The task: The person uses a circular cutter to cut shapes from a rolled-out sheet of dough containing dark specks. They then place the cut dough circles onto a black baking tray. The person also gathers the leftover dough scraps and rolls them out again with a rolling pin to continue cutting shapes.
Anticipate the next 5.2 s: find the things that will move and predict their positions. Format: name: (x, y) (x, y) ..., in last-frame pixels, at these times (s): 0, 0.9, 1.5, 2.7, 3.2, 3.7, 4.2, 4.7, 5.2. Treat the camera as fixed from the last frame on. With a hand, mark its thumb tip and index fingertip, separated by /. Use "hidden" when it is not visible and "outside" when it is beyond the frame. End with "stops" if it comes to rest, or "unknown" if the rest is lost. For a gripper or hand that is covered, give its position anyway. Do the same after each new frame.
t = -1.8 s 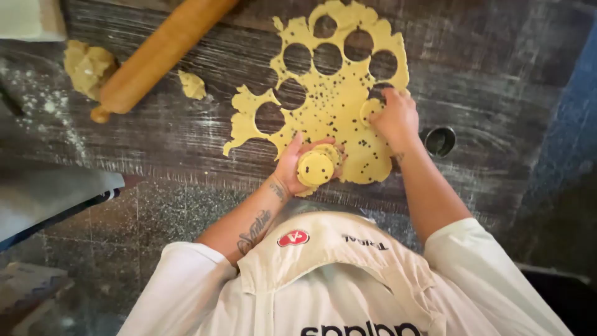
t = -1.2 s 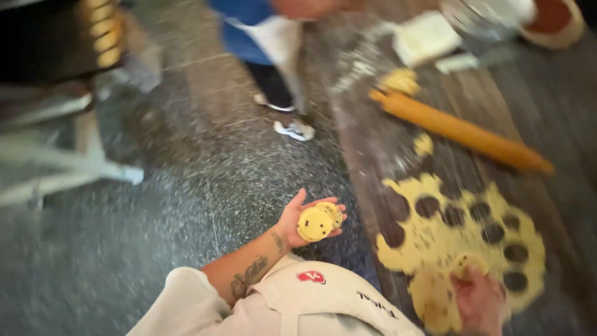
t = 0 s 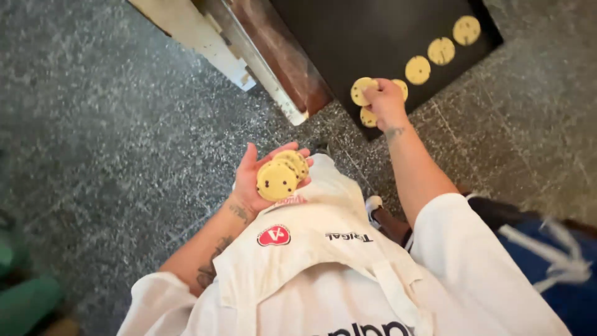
stack of speckled dough circles: (281, 175) (331, 94) (356, 81) (371, 56) (376, 47) (375, 43) (389, 32) (382, 26) (401, 25)
speckled dough circle: hidden hidden (362, 88) hidden (377, 84) stops
speckled dough circle: hidden hidden hidden (375, 68) (396, 53) stops
speckled dough circle: hidden hidden hidden hidden hidden hidden (383, 54) (420, 33) (419, 34)
left hand: (250, 143)/(295, 143) (301, 58)/(348, 63) (337, 52)/(366, 59) (356, 24)/(392, 31) (357, 26)/(378, 25) (368, 33)/(378, 24) (385, 27)/(388, 17) (374, 8)/(381, 4) (395, 15)/(401, 4)
right hand: (365, 88)/(368, 83) (360, 87)/(370, 84) (370, 79)/(375, 70) (376, 63)/(375, 43) (400, 39)/(406, 37) (414, 32)/(415, 28) (397, 43)/(403, 33) (435, 18)/(439, 7) (424, 13)/(426, 11)

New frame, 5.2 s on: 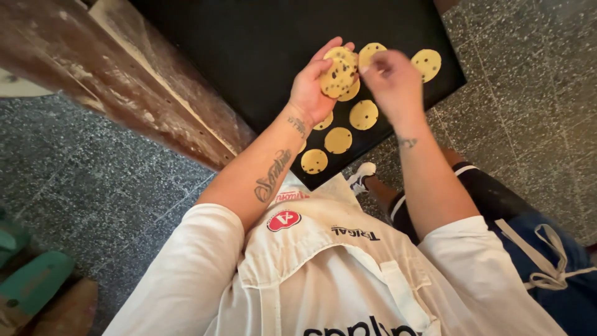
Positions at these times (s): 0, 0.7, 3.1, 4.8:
stack of speckled dough circles: (339, 72) (348, 52) (359, 12) hidden
left hand: (331, 62)/(340, 41) (330, 36)/(350, 26) (353, 14)/outside outside
right hand: (363, 68)/(368, 59) (372, 69)/(379, 64) unknown

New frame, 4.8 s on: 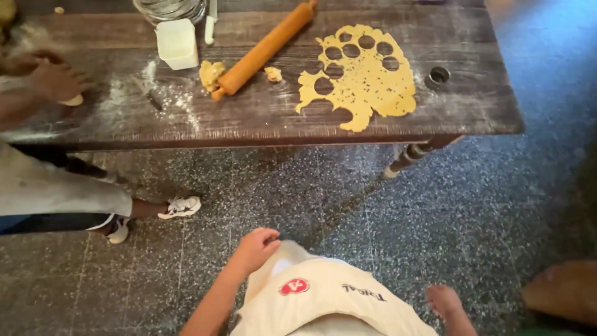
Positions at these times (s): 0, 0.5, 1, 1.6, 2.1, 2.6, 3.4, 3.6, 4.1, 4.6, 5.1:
speckled rolled dough sheet: (362, 79) (362, 79) (362, 79) (359, 80) (361, 83) (366, 87) (364, 66) stops
clump of dough scraps: hidden hidden hidden hidden hidden (342, 44) (337, 34) (337, 34) (322, 51) (296, 72) (304, 76)
left hand: (278, 242)/(279, 240) (341, 141)/(342, 145) (400, 88)/(396, 79) (423, 89)/(416, 71) (406, 87)/(400, 72) (337, 77)/(333, 67) (326, 96)/(327, 82) (315, 93)/(311, 89) (313, 96)/(285, 93) (313, 87)/(286, 69) (318, 77)/(292, 61)
right hand: (428, 295)/(426, 296) (434, 191)/(434, 192) (415, 74)/(415, 71) (398, 70)/(396, 62) (375, 57)/(374, 53) (339, 58)/(343, 61) (345, 99)/(334, 87) (343, 101)/(332, 89) (339, 44)/(343, 34) (306, 77)/(300, 69) (315, 71)/(314, 68)

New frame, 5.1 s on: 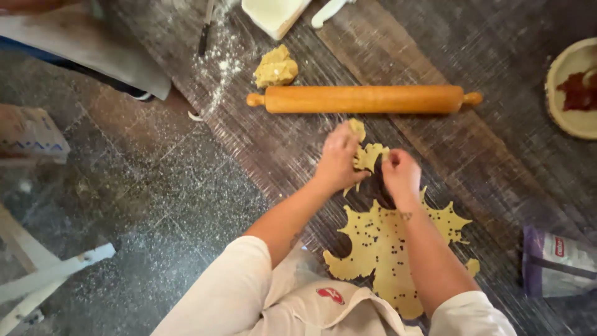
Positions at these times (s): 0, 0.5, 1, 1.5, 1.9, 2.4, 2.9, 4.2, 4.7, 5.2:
clump of dough scraps: (364, 154) (341, 149) (337, 160) (314, 159) (300, 158) (324, 150) (307, 157) (326, 149) (317, 146) (317, 146)
left hand: (367, 178)/(362, 135) (341, 159)/(347, 139) (354, 171)/(352, 160) (332, 170)/(320, 163) (348, 168)/(344, 137) (344, 146)/(340, 147) (305, 144)/(308, 131) (333, 154)/(326, 150) (330, 166)/(324, 131) (319, 200)/(316, 174)
right hand: (381, 160)/(387, 154) (364, 150)/(362, 134) (379, 175)/(379, 165) (408, 192)/(406, 195) (391, 192)/(390, 186) (355, 223)/(350, 221) (362, 225)/(359, 221) (351, 238)/(351, 235) (407, 268)/(403, 255) (469, 333)/(475, 330)

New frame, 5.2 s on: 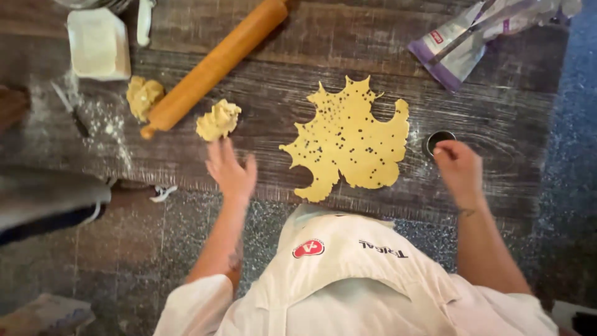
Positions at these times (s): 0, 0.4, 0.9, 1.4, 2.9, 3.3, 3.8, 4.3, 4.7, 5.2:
round metal cutter: (439, 144) (439, 147) (430, 129) (325, 109) (339, 134) (350, 107) (357, 105) (337, 160) (335, 150) (303, 140)
stack of speckled dough circles: hidden hidden hidden hidden (330, 157) (325, 152) (334, 151) (327, 164) (322, 175) (291, 192)
left hand: (253, 154)/(229, 137) (332, 183)/(323, 157) (351, 136)/(336, 113) (300, 155)/(297, 152) (320, 142)/(337, 143) (316, 137)/(331, 132) (325, 135)/(345, 137) (341, 149)/(362, 157) (311, 157)/(332, 153) (275, 177)/(298, 169)
right hand: (438, 150)/(440, 144) (423, 165)/(449, 135) (413, 142)/(446, 111) (321, 123)/(319, 93) (330, 146)/(345, 145) (344, 113)/(343, 94) (357, 109)/(352, 93) (329, 176)/(339, 166) (329, 163)/(339, 155) (298, 147)/(298, 128)

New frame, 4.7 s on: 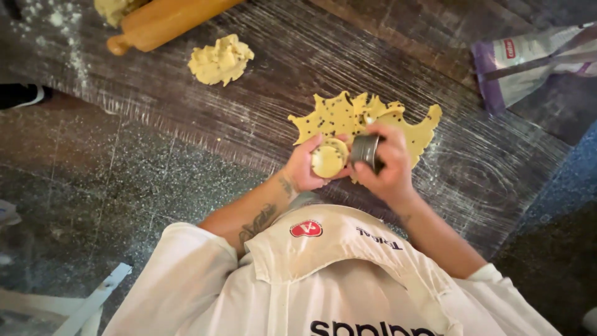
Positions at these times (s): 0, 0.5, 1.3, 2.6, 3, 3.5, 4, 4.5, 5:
round metal cutter: (367, 153) (323, 117) (400, 149) (444, 170) (444, 170) (444, 170) (444, 170) (444, 170) (360, 160)
speckled rolled dough sheet: (364, 123) (364, 123) (364, 123) (364, 123) (364, 123) (364, 123) (362, 142) (366, 137) (366, 137)
stack of speckled dough circles: (328, 159) (289, 167) (300, 171) (279, 152) (320, 162) (302, 159) (290, 164) (284, 160) (273, 157)
ragged dough strip: hidden hidden hidden hidden hidden hidden (376, 106) (388, 69) (388, 69)
left hand: (322, 136)/(347, 138) (275, 146)/(302, 144) (290, 148)/(317, 150) (259, 129)/(293, 128) (305, 129)/(342, 139) (281, 128)/(321, 133) (264, 137)/(307, 136) (257, 133)/(300, 134) (243, 130)/(286, 126)
right hand: (352, 162)/(364, 155) (312, 120)/(318, 98) (386, 154)/(406, 132) (323, 146)/(328, 139) (418, 163)/(442, 146) (366, 146)/(379, 128) (364, 125)/(372, 120) (436, 140)/(453, 136) (349, 168)/(360, 144)

